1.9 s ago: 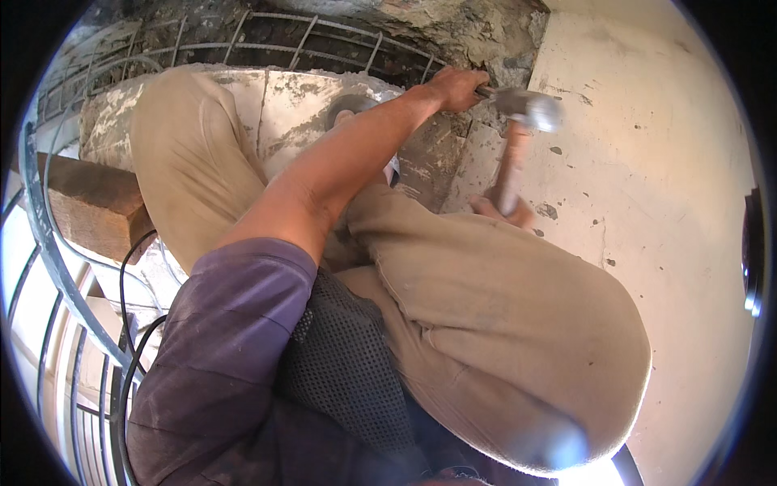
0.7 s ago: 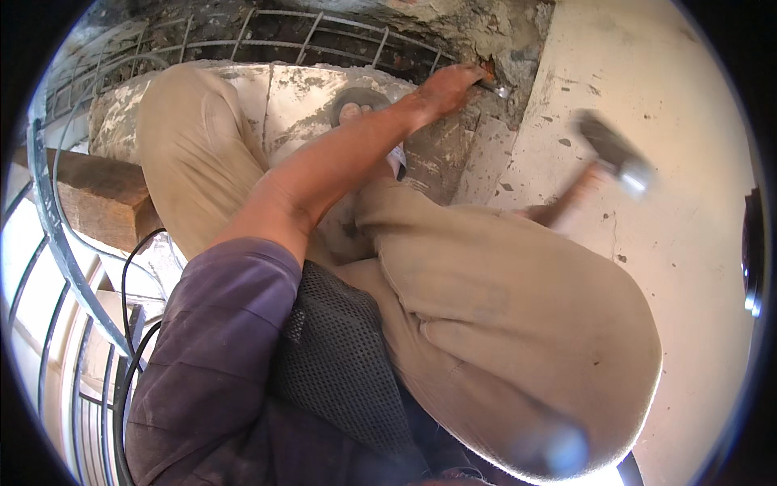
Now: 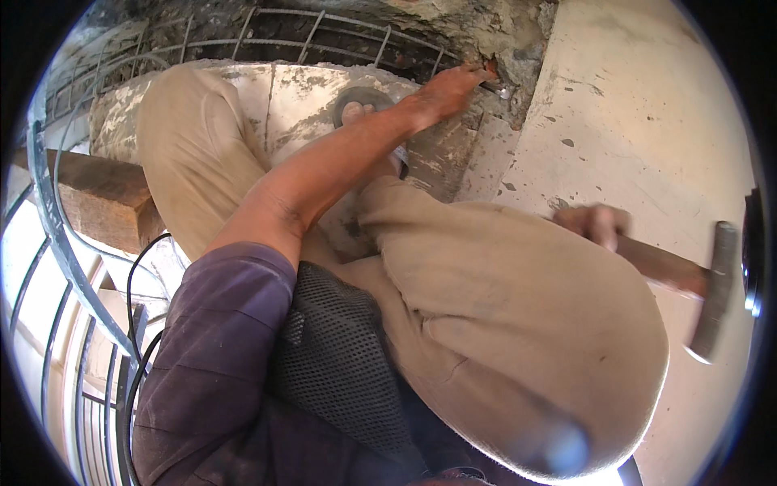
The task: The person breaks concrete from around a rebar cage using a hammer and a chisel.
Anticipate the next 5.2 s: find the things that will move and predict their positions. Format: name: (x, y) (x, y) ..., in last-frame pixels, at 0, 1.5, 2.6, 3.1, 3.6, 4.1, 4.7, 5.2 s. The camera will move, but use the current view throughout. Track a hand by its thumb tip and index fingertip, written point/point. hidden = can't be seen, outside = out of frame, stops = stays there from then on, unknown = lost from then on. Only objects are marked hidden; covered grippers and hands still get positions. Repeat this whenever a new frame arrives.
wooden-handled sledge hammer: (658, 265) (550, 169) (541, 148) (426, 69) (355, 61) (352, 59) outside outside
long steel chisel: (487, 85) (493, 98) (484, 17) hidden outside outside outside outside
left hand: (466, 93)/(488, 74) (516, 108)/(495, 97) outside unknown
right hand: (566, 211)/(555, 213) (507, 187)/(509, 192) (501, 160)/(500, 163) (414, 99)/(418, 87) (357, 90)/(366, 87) (353, 88)/(359, 80) (407, 12)/(411, 9) (412, 29)/(415, 22)

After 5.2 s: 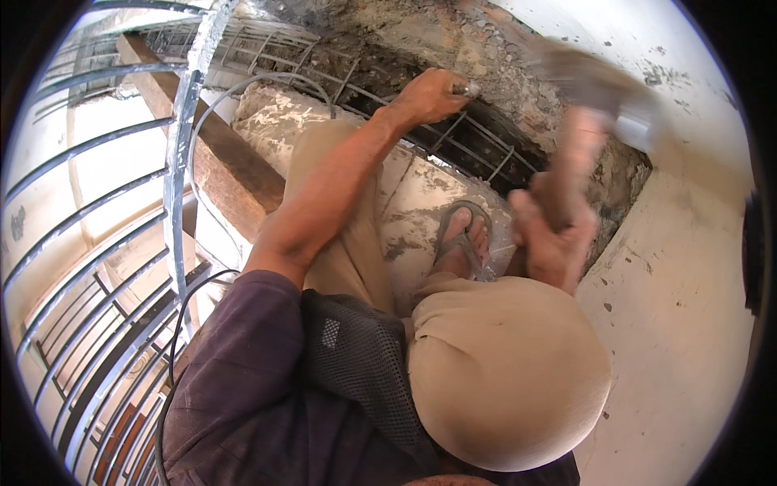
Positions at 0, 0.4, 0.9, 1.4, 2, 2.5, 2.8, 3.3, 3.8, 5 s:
wooden-handled sledge hammer: (573, 164) (502, 163) (561, 178) (552, 182) (560, 206) (567, 210) (619, 232) (635, 213) (650, 232) (554, 189)
long steel chisel: (455, 89) (448, 86) (447, 88) (406, 40) (445, 101) (449, 100) (444, 80) (468, 44) (435, 63) (433, 73)
left hand: (471, 93)/(455, 95) (471, 94)/(461, 92) (468, 73)/(451, 79) outside (501, 118)/(513, 108) (506, 121)/(511, 106) (517, 96)/(511, 80) (499, 62)/(475, 58) (487, 73)/(471, 58) (484, 77)/(491, 76)
right hand: (520, 194)/(525, 186) (479, 192)/(486, 189) (524, 199)/(530, 198) (520, 209)/(523, 212) (532, 226)/(532, 226) (530, 219)/(531, 231) (577, 197)/(570, 214) (605, 167)/(593, 167) (634, 191)/(623, 185) (542, 183)/(538, 187)

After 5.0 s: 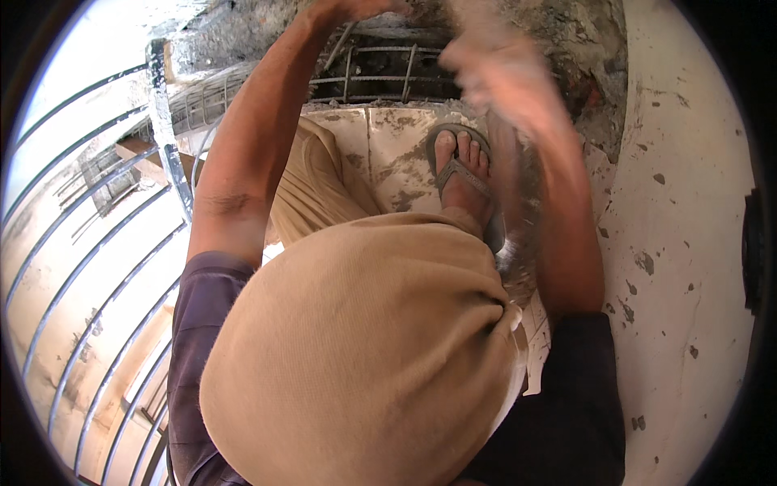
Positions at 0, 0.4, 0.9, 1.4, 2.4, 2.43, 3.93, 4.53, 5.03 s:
wooden-handled sledge hammer: (488, 55) (610, 88) (590, 98) (513, 54) (561, 48) (553, 48) (551, 100) hidden (611, 16)
long steel chisel: (345, 33) (330, 41) (343, 46) (331, 50) (286, 47) (294, 44) (404, 41) (403, 36) (395, 36)
left hand: (390, 6)/(400, 0) (385, 7)/(354, 7) (394, 13)/(365, 11) (391, 3)/(366, 4) outside outside (469, 31)/(451, 29) (471, 21)/(459, 22) (466, 10)/(451, 12)
right hand: (465, 56)/(472, 64) (612, 4)/outside (556, 0)/(541, 26) (482, 45)/(489, 62) (493, 30)/(498, 25) (482, 39)/(489, 30) (528, 55)/(529, 60) unknown

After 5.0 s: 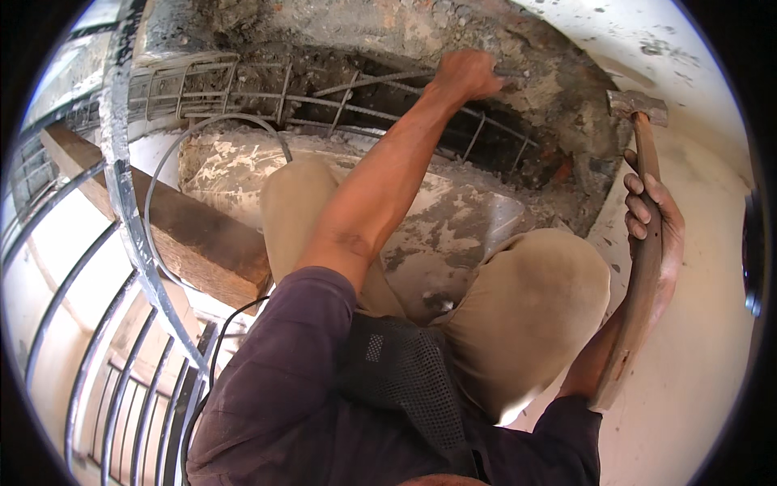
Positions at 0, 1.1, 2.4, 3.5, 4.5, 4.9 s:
wooden-handled sledge hammer: (649, 194) (626, 363) (583, 305) (590, 283) (521, 259) (527, 228)
long steel chisel: (419, 75) (425, 188) (436, 141) (410, 124) stops
left hand: (503, 81)/(483, 72) (475, 254)/(456, 251) (486, 159)/(461, 153) (470, 149)/(465, 134) (465, 143)/(454, 131) (465, 154)/(457, 138)
right hand: (649, 175)/(630, 153) (623, 365)/(617, 340) (578, 310)/(564, 295) (572, 276)/(563, 275) (506, 264)/(500, 266) (520, 231)/(515, 234)

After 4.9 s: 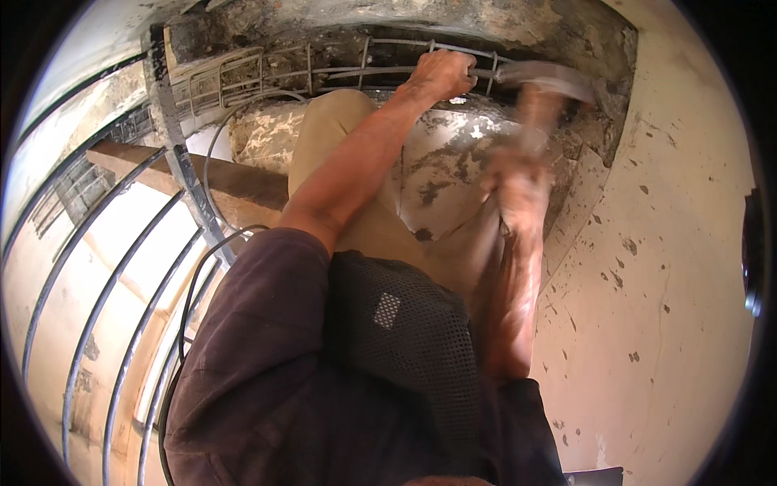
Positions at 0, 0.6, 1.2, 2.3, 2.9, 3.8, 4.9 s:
wooden-handled sledge hammer: (529, 143) (512, 153) (521, 139) (608, 184) (572, 194) (645, 188) (523, 153)
long steel chisel: (415, 70) (408, 71) (406, 68) (402, 56) (460, 59) (419, 50) (424, 69)
left hand: (476, 90)/(468, 78) (463, 79)/(456, 69) (460, 71)/(454, 60) (464, 45)/(455, 42) (547, 63)/(529, 59) (486, 54)/(491, 41) (474, 72)/(481, 63)
right hand: (521, 146)/(520, 152) (490, 154)/(491, 162) (506, 127)/(494, 140) (596, 181)/(595, 178) (548, 202)/(551, 195) (629, 190)/(625, 173) (504, 154)/(498, 156)

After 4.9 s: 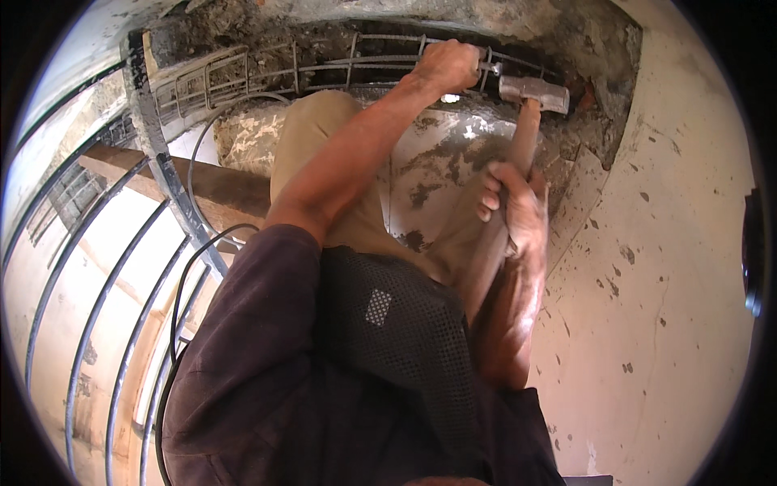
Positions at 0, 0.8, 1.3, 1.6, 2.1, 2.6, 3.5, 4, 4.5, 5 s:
wooden-handled sledge hammer: (520, 158) (642, 160) (569, 140) (582, 166) (693, 243) (487, 143) hidden hidden hidden (439, 168)
long steel chisel: (416, 66) (397, 49) (391, 36) (422, 27) (365, 5) (362, 18) (329, 12) (324, 16) (331, 10) (325, 14)
left hand: (469, 69)/(477, 59) (457, 53)/(451, 37) (472, 22)/(455, 14) (491, 19)/(476, 16) outside outside outside outside outside outside
right hand: (499, 159)/(492, 160) (625, 138)/(617, 132) (546, 139)/(548, 143) (555, 171)/(558, 168) (608, 256)/(630, 213) (437, 188)/(466, 167) unknown

